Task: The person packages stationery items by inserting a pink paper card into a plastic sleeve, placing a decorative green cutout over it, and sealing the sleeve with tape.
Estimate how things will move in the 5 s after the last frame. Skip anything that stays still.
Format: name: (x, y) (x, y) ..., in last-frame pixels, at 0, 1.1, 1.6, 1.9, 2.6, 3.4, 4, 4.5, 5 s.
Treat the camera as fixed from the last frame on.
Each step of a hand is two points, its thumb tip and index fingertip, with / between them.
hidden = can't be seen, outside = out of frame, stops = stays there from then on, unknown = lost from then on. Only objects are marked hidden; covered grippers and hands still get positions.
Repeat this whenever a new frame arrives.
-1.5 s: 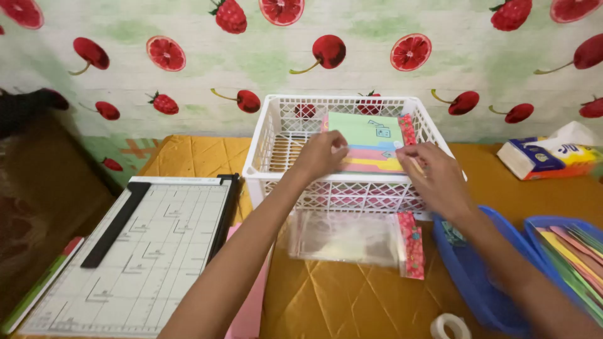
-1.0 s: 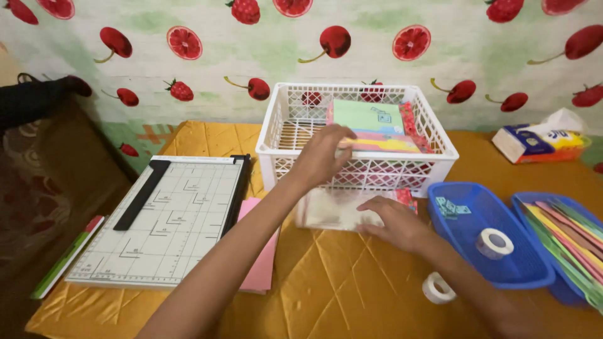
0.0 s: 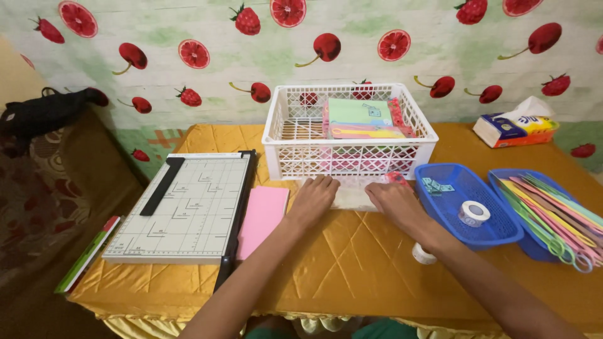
clear plastic sleeve with red floral header: (351, 193) (353, 214) (346, 269) (337, 285) (366, 300) (360, 263) (354, 280) (353, 279) (351, 274)
left hand: (333, 191)/(334, 189) (310, 200)/(310, 185) (308, 278)/(301, 271) (311, 297)/(293, 297) outside (343, 336)/(333, 321) (339, 325)/(338, 317) (326, 328)/(325, 319) (272, 324)/(275, 315)
right hand: (370, 194)/(370, 196) (397, 193)/(396, 184) (386, 196)/(388, 185) (354, 279)/(352, 264) outside/(370, 335) (371, 292)/(395, 217) (361, 271)/(380, 234) (368, 269)/(384, 237) (273, 268)/(269, 258)

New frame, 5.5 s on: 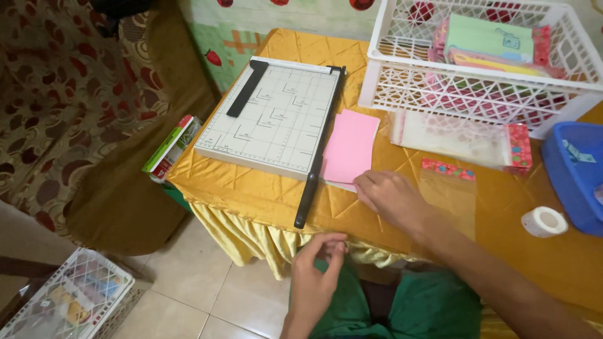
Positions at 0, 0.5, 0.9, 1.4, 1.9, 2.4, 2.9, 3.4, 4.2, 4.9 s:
clear plastic sleeve with red floral header: (447, 212) (447, 212) (447, 212) (447, 212) (447, 212) (447, 212) (447, 212) (447, 212) (447, 212) (442, 227)
pink paper card: (351, 147) (355, 151) (355, 151) (354, 158) (358, 213) (387, 310) (398, 318) (388, 332) outside outside
left hand: (340, 246)/(346, 238) (349, 242)/(354, 234) (361, 249)/(366, 246) (360, 252)/(364, 249) (357, 235)/(355, 216) (381, 327)/(379, 318) (391, 308)/(388, 320) (374, 313)/(370, 324) (404, 318)/(387, 331) (402, 313)/(392, 327)
right hand: (358, 187)/(363, 189) (366, 188)/(367, 189) (362, 194)/(363, 193) (361, 191)/(360, 190) (380, 275)/(377, 266) outside outside outside (442, 297)/(433, 273) (440, 304)/(429, 293)

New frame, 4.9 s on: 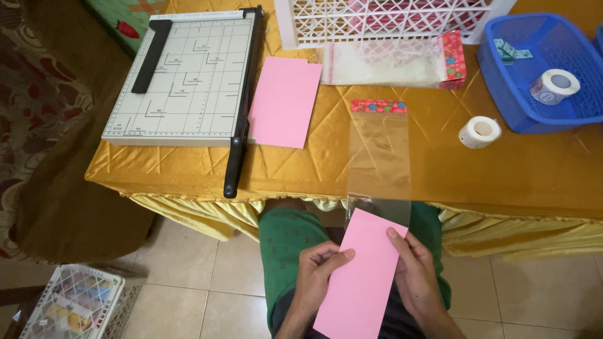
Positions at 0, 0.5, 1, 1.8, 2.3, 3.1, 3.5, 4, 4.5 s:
clear plastic sleeve with red floral header: (380, 160) (378, 166) (375, 173) (367, 177) (384, 190) (388, 196) stops
pink paper card: (362, 275) (367, 273) (369, 259) (373, 245) (385, 225) (389, 209) stops
left hand: (353, 252)/(344, 268) (354, 251)/(348, 268) (342, 233)/(345, 221) (352, 216)/(356, 214) (366, 228)/(368, 224) (369, 237)/(371, 234) (372, 241)/(373, 238) (371, 240)/(373, 236) (373, 240)/(373, 241)
right hand: (391, 235)/(382, 226) (390, 240)/(381, 239) (389, 242)/(384, 255) (381, 281)/(374, 280) (391, 263)/(385, 263) (388, 265)/(387, 264) (394, 265)/(396, 253) stops

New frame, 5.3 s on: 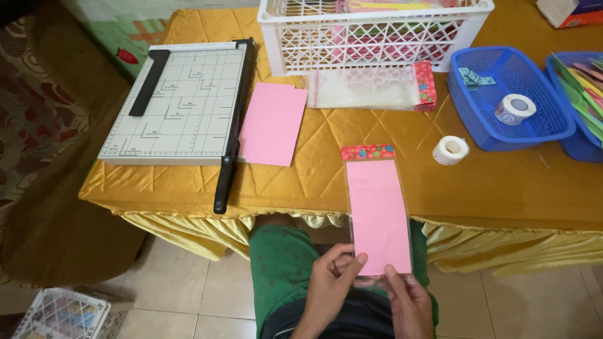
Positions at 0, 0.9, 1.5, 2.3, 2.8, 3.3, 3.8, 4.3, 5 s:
clear plastic sleeve with red floral header: (377, 211) (377, 214) (377, 216) (363, 198) (376, 185) (371, 183) stops
pink paper card: (379, 217) (378, 218) (378, 220) (364, 202) (375, 188) (370, 188) (373, 183) stops
left hand: (365, 259)/(366, 254) (363, 260)/(365, 257) (366, 261)/(363, 263) (350, 218)/(343, 193) (364, 182)/(353, 146) (374, 163)/(375, 148) (483, 68)/(479, 65) (469, 72)/(469, 70) (482, 88)/(477, 78)
right hand: (389, 270)/(386, 265) (386, 268)/(387, 254) (387, 271)/(395, 251) (391, 296)/(405, 239) (394, 214)/(403, 201) (397, 180)/(400, 170) (486, 82)/(485, 73) (482, 77)/(483, 63) (487, 96)/(492, 97)

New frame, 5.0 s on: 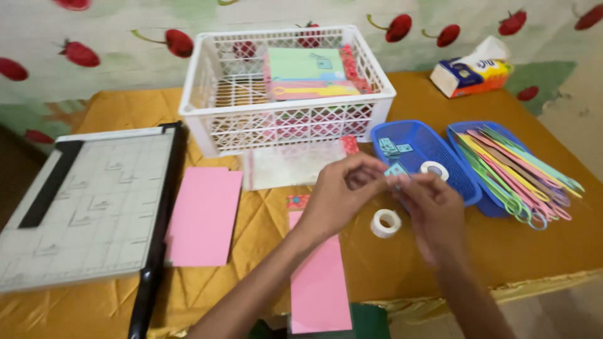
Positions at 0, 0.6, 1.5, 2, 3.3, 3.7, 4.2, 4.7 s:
clear plastic sleeve with red floral header: (318, 267) (318, 267) (318, 267) (318, 267) (328, 287) (327, 311) (305, 319) (305, 320)
pink paper card: (319, 271) (319, 271) (319, 271) (319, 271) (330, 290) (329, 314) (308, 323) (308, 324)
small green printed cutout: (396, 172) (339, 307) outside outside (332, 337) outside outside outside
left hand: (394, 184)/(388, 172) (334, 309)/(330, 304) outside outside outside outside/(282, 331) outside/(277, 325) outside/(277, 326)
right hand: (403, 179)/(407, 179) (368, 298)/(358, 306) outside outside outside outside outside outside

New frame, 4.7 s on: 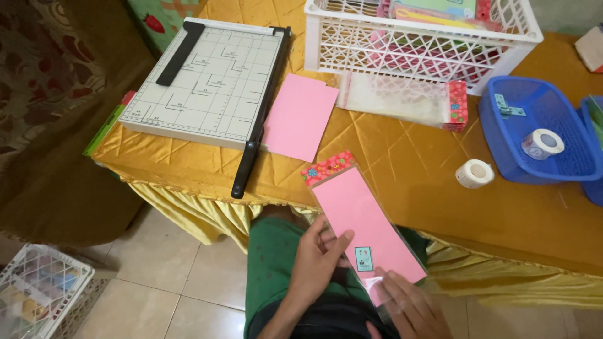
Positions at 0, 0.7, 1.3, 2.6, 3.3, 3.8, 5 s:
clear plastic sleeve with red floral header: (366, 231) (373, 238) (379, 236) (392, 233) stops
pink paper card: (367, 234) (375, 243) (381, 241) (393, 238) stops
small green printed cutout: (364, 258) (358, 236) (360, 231) (367, 222) (369, 222) stops
left hand: (352, 233)/(348, 221) (357, 242)/(364, 229) (357, 239)/(367, 228) (364, 227)/(378, 231) (368, 231)/(385, 227) (369, 232)/(384, 228) (368, 235)/(380, 239)
right hand: (369, 321)/(375, 285) (350, 326)/(358, 256) (351, 316)/(362, 258) (354, 301)/(370, 245) stops

